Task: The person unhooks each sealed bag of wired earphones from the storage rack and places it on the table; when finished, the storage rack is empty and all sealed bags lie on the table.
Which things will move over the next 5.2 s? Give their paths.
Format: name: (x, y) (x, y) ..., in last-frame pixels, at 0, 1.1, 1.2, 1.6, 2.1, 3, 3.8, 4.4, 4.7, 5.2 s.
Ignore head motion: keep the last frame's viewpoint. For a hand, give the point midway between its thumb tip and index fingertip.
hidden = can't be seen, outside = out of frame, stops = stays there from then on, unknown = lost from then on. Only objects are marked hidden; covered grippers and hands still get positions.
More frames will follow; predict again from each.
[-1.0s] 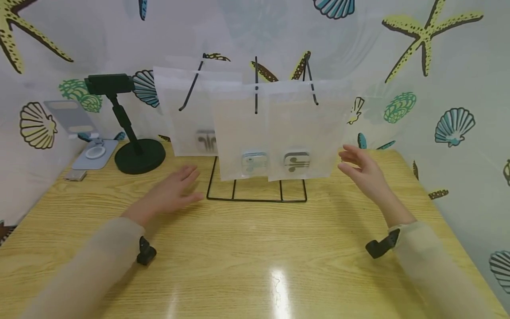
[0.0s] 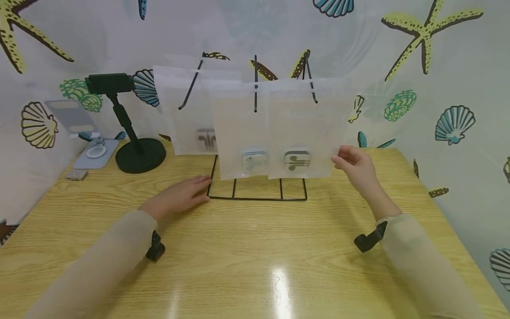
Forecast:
sealed bag with black earphones: (305, 130) (306, 131) (308, 131) (313, 138) (320, 143) (377, 152) (381, 165) (360, 171) (350, 175) (339, 181)
right hand: (311, 154) (314, 155) (316, 155) (320, 158) (327, 163) (371, 171) (373, 181) (360, 176) (349, 177) (340, 180)

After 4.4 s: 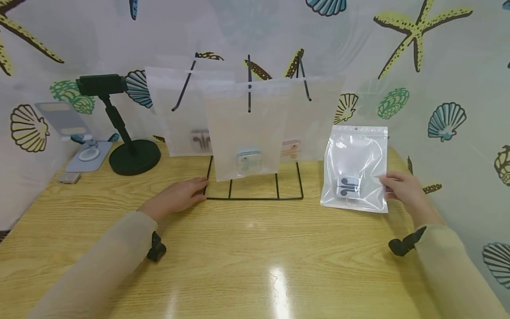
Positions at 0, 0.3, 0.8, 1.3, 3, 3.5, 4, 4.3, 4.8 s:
sealed bag with black earphones: (355, 169) (345, 173) (334, 179) (331, 182) (335, 186) stops
right hand: (355, 174) (345, 175) (335, 179) (333, 182) (326, 135) (309, 127) (304, 128) (306, 129) (309, 133)

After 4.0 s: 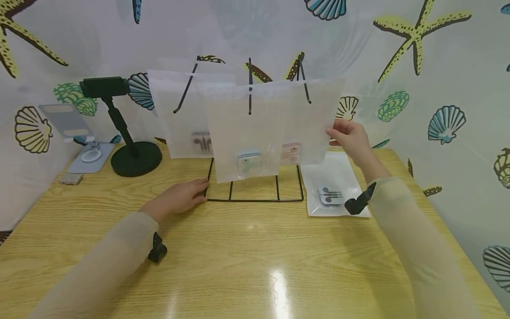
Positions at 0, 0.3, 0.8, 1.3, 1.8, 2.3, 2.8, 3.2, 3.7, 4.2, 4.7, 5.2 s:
sealed bag with pink earphones: (304, 123) (305, 124) (307, 125) (309, 127) (312, 132) (318, 141) (323, 149) (328, 153) (337, 156) (356, 160) (385, 162) (410, 163)
right hand: (305, 131) (306, 132) (309, 135) (312, 139) (316, 144) (321, 151) (326, 157) (332, 162) (343, 163) (364, 165) (386, 166) (408, 163)

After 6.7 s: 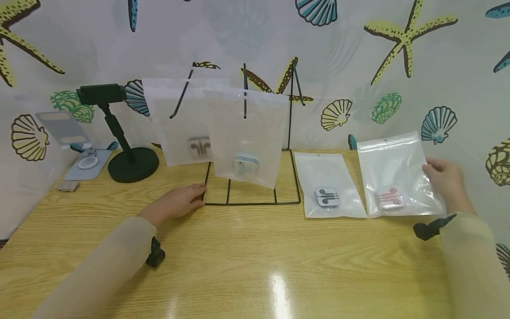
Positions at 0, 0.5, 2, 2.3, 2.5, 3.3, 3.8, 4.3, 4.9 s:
sealed bag with pink earphones: (397, 176) (394, 184) (384, 185) stops
right hand: (394, 161) (387, 171) (377, 186) (378, 181) (378, 178) (361, 155) (332, 145) (297, 149) (272, 152)

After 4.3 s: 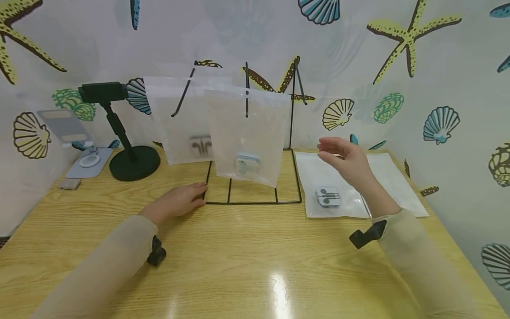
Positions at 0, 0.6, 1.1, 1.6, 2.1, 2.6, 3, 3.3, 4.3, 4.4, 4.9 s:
sealed bag with blue earphones: (248, 136) (248, 136) (248, 136) (247, 137) (248, 137) (250, 139) (251, 141) (253, 144) (278, 167) (285, 172) (316, 189)
right hand: (299, 148) (274, 151) (263, 152) (261, 152) (262, 152) (264, 153) (267, 157) (268, 161) (297, 177) (303, 179) (333, 190)

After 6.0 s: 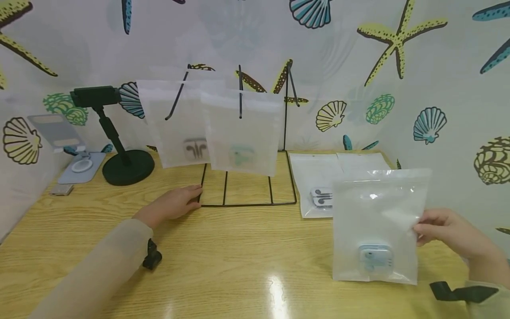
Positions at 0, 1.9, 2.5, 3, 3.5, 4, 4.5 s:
sealed bag with blue earphones: (379, 227) hidden (416, 265) stops

